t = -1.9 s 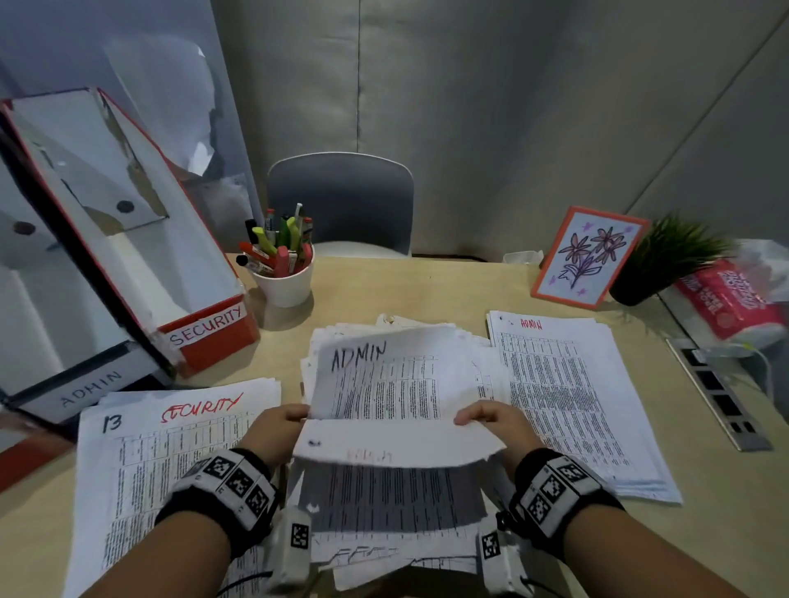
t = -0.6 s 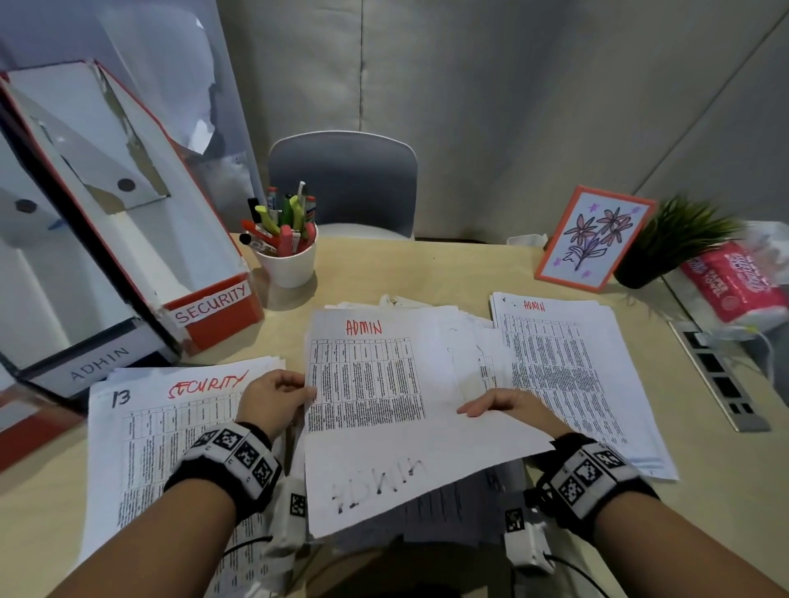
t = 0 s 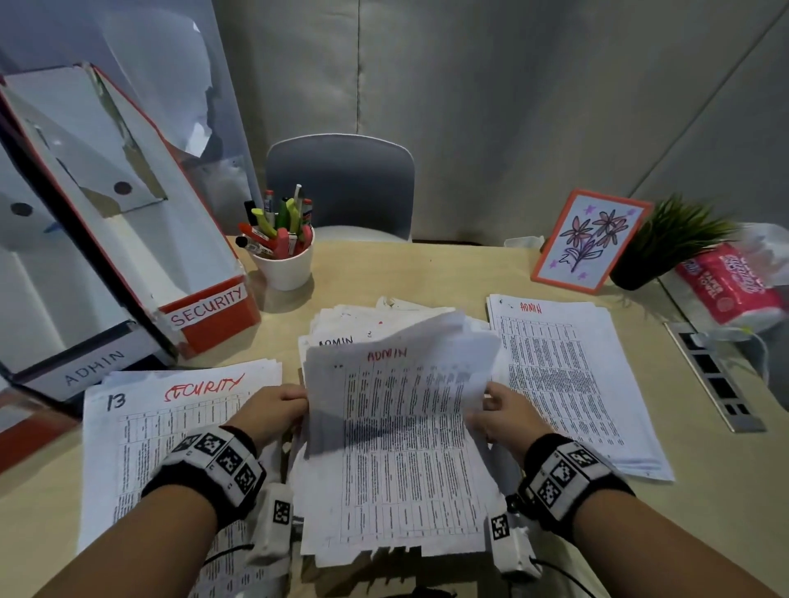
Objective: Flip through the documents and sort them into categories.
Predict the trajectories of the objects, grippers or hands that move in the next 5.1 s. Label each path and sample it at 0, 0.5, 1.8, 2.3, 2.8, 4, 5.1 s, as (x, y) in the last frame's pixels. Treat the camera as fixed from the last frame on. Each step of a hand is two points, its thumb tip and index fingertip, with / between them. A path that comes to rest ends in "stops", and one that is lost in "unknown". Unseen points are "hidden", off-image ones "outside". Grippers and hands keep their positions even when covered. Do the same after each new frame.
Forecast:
bunch of printed sheets headed ADMIN in red: (397, 444) (398, 446) (615, 361) (578, 377) (590, 387) stops
bunch of printed sheets headed ADMIN in black: hidden hidden (388, 425) (388, 425) (388, 425) (483, 358) (404, 489)
left hand: (307, 409)/(321, 416) (330, 430)/(334, 419) (300, 413)/(297, 394) (328, 426)/(308, 412) (319, 413)/(301, 413) (312, 426)/(305, 425) (323, 443)/(338, 441)
right hand: (468, 420)/(464, 398) (461, 398)/(459, 398) (652, 389)/(645, 400) (650, 404)/(640, 381) (477, 407)/(476, 406) (537, 398)/(532, 400) (472, 437)/(467, 409)

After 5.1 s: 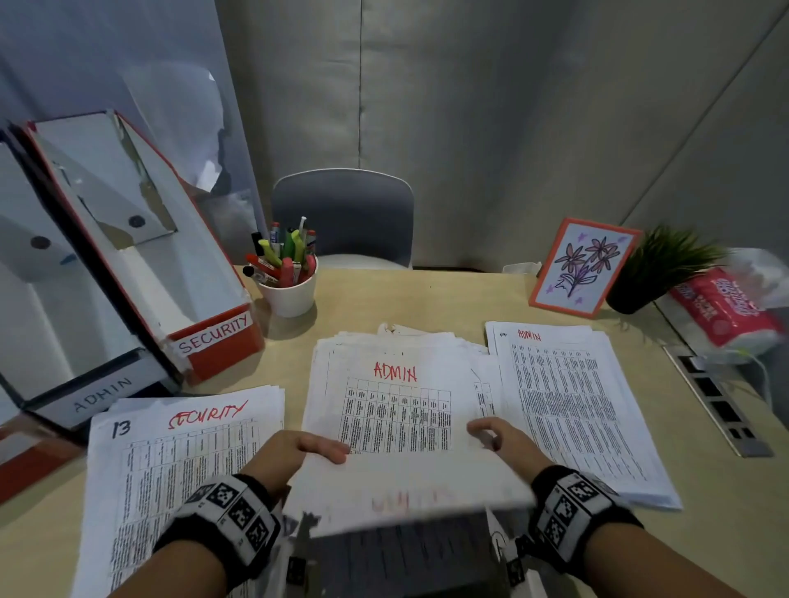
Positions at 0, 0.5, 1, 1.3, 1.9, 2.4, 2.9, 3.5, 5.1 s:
bunch of printed sheets headed ADMIN in black: (407, 518) (416, 492) (434, 483) (441, 451) (400, 497) (393, 513) (389, 484) (403, 334) (577, 400)
left hand: (325, 469)/(340, 467) (307, 441)/(314, 430) (315, 446)/(303, 434) (296, 445)/(294, 434) (328, 468)/(323, 444) (306, 474)/(322, 470) (345, 469)/(316, 434) (332, 345)/(328, 323) (273, 473)/(270, 462)
right hand: (474, 463)/(469, 434) (464, 458)/(466, 448) (493, 468)/(478, 444) (510, 447)/(504, 435) (474, 464)/(465, 460) (460, 460)/(468, 447) (440, 449)/(441, 444) (470, 346)/(471, 325) (634, 428)/(638, 421)

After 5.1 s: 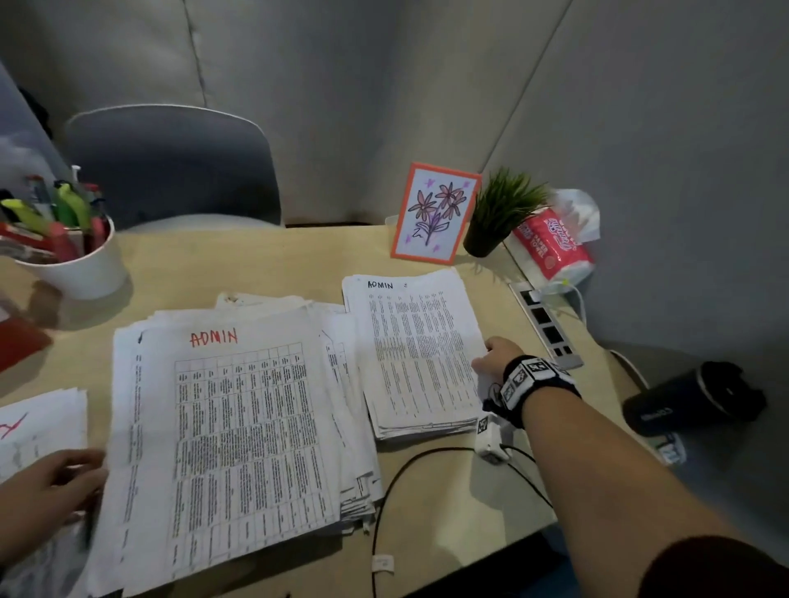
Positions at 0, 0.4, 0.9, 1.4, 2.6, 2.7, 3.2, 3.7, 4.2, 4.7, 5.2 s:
thin bunch of printed sheets headed ADMIN in red: (237, 444) (237, 444) (207, 442) (302, 396) (216, 444) (219, 473) (214, 464) (139, 329) (180, 338) (415, 328) (421, 352)
left hand: (98, 487)/(95, 474) (105, 442)/(104, 438) (132, 442)/(112, 437) (119, 442)/(107, 436) (130, 474)/(146, 459) (126, 479)/(149, 467) (136, 456)/(136, 444) (35, 366)/(49, 363) (80, 393)/(97, 390) (110, 451)/(108, 440) (100, 467)/(101, 452)
right hand: (476, 364)/(481, 356) (428, 355)/(433, 341) (289, 415)/(313, 408) (383, 369)/(369, 367) (299, 431)/(305, 402) (297, 431)/(300, 402) (295, 412)/(297, 415) (294, 326)/(284, 332) (292, 353)/(294, 374) (480, 328)/(480, 350) (477, 369)/(482, 367)

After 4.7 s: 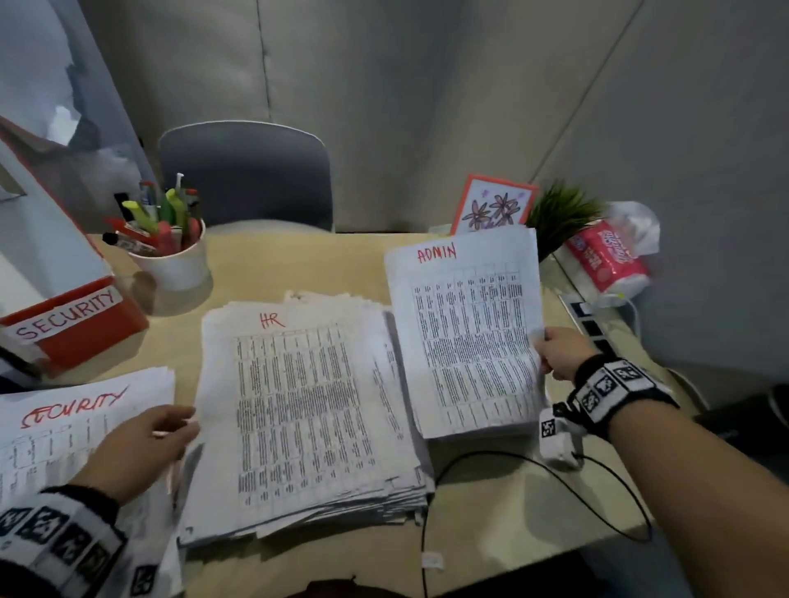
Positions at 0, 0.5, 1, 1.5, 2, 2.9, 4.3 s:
thin bunch of printed sheets headed ADMIN in red: (471, 330) (473, 356) stops
bunch of printed sheets headed HR in red: (300, 413) (300, 413) (300, 413) (300, 413) (320, 403) (297, 411) (306, 437)
left hand: (199, 423)/(197, 413) (184, 439)/(185, 425) (208, 420)/(200, 411) (220, 444)/(204, 437) (209, 415)/(202, 431) (226, 402)/(214, 422) (201, 420)/(193, 407)
right hand: (535, 334)/(535, 356) (528, 376)/(533, 375) (449, 354)/(445, 360) (340, 403)/(374, 402) (387, 391)/(398, 378) (362, 410)/(381, 406) (356, 411)/(352, 395)

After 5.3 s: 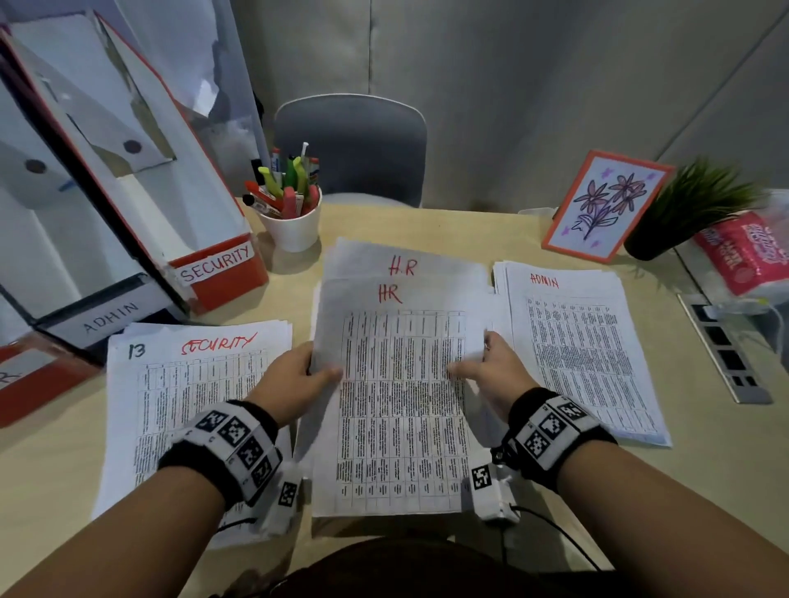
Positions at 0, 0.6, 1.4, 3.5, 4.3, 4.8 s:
bunch of printed sheets headed HR in red: (397, 388) (409, 293) (390, 290) (714, 388) stops
bunch of printed sheets headed HR in black: hidden hidden (403, 399) (403, 399) (391, 374) (480, 335)
left hand: (343, 366)/(341, 353) (340, 301)/(335, 278) (325, 333)/(325, 310) unknown
right hand: (439, 368)/(471, 335) (480, 304)/(482, 270) (462, 343)/(450, 322) unknown

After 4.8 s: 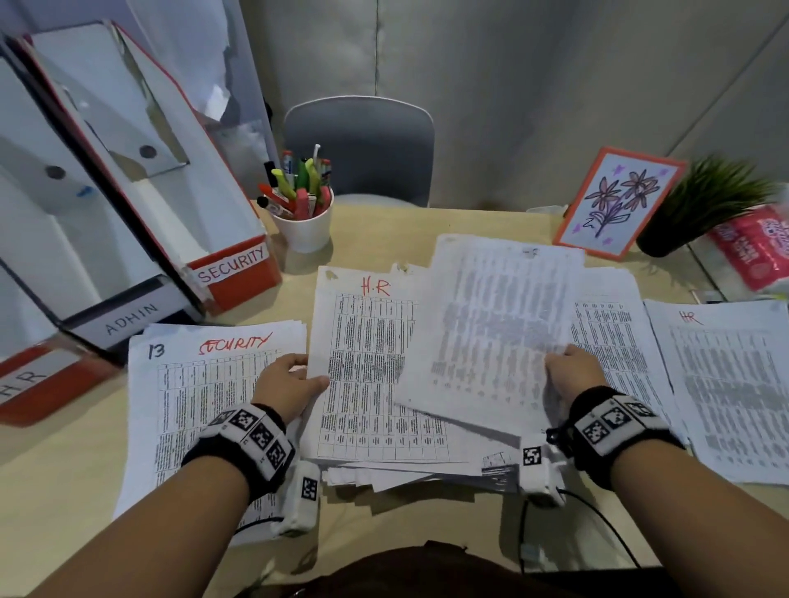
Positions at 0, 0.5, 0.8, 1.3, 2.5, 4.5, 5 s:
bunch of printed sheets headed HR in black: (493, 333) (442, 347) (399, 364) (404, 396) (403, 405) hidden hidden
left hand: (326, 383)/(314, 364) (318, 333)/(333, 363) (346, 380)/(343, 366) (322, 394)/(348, 388) (312, 408)/(339, 401) unknown
right hand: (554, 362)/(542, 362) (504, 367)/(498, 370) (460, 381)/(465, 382) (466, 381)/(462, 373) (467, 375)/(463, 377) unknown

